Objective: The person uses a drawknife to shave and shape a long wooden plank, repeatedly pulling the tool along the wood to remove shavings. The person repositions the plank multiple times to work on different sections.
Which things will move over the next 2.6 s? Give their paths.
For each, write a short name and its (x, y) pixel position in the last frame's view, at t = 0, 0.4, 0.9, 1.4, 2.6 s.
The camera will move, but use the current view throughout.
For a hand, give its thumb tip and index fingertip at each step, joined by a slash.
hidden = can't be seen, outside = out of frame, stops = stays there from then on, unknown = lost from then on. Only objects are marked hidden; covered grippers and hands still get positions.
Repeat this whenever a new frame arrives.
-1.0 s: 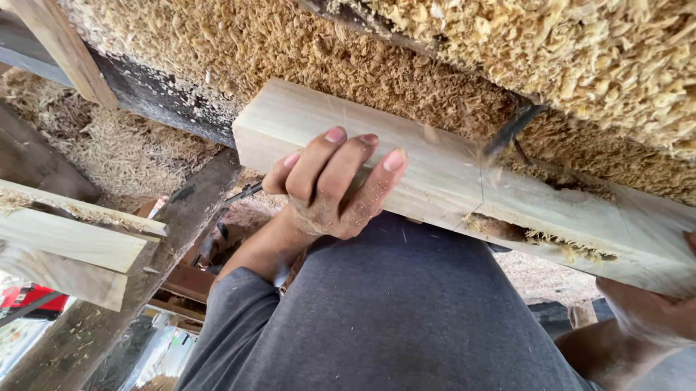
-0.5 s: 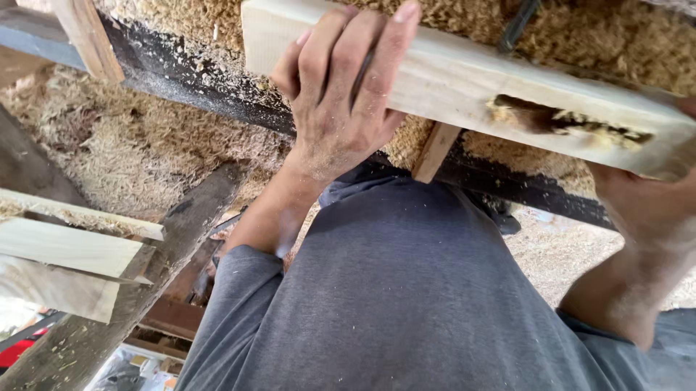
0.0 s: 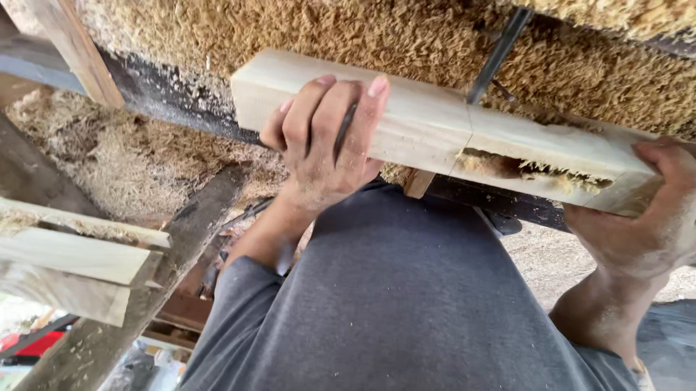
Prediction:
pale wooden beam with a mortise slot: (451, 135) (451, 121) (430, 168) (429, 172) (435, 166)
left hand: (381, 124)/(375, 92) (385, 131)/(368, 98) (361, 155)/(366, 122) (354, 140)/(365, 108) (371, 148)/(374, 118)
right hand: (575, 165)/(634, 144) (582, 183)/(622, 153) (567, 192)/(623, 180) (557, 191)/(616, 177) (560, 193)/(607, 176)

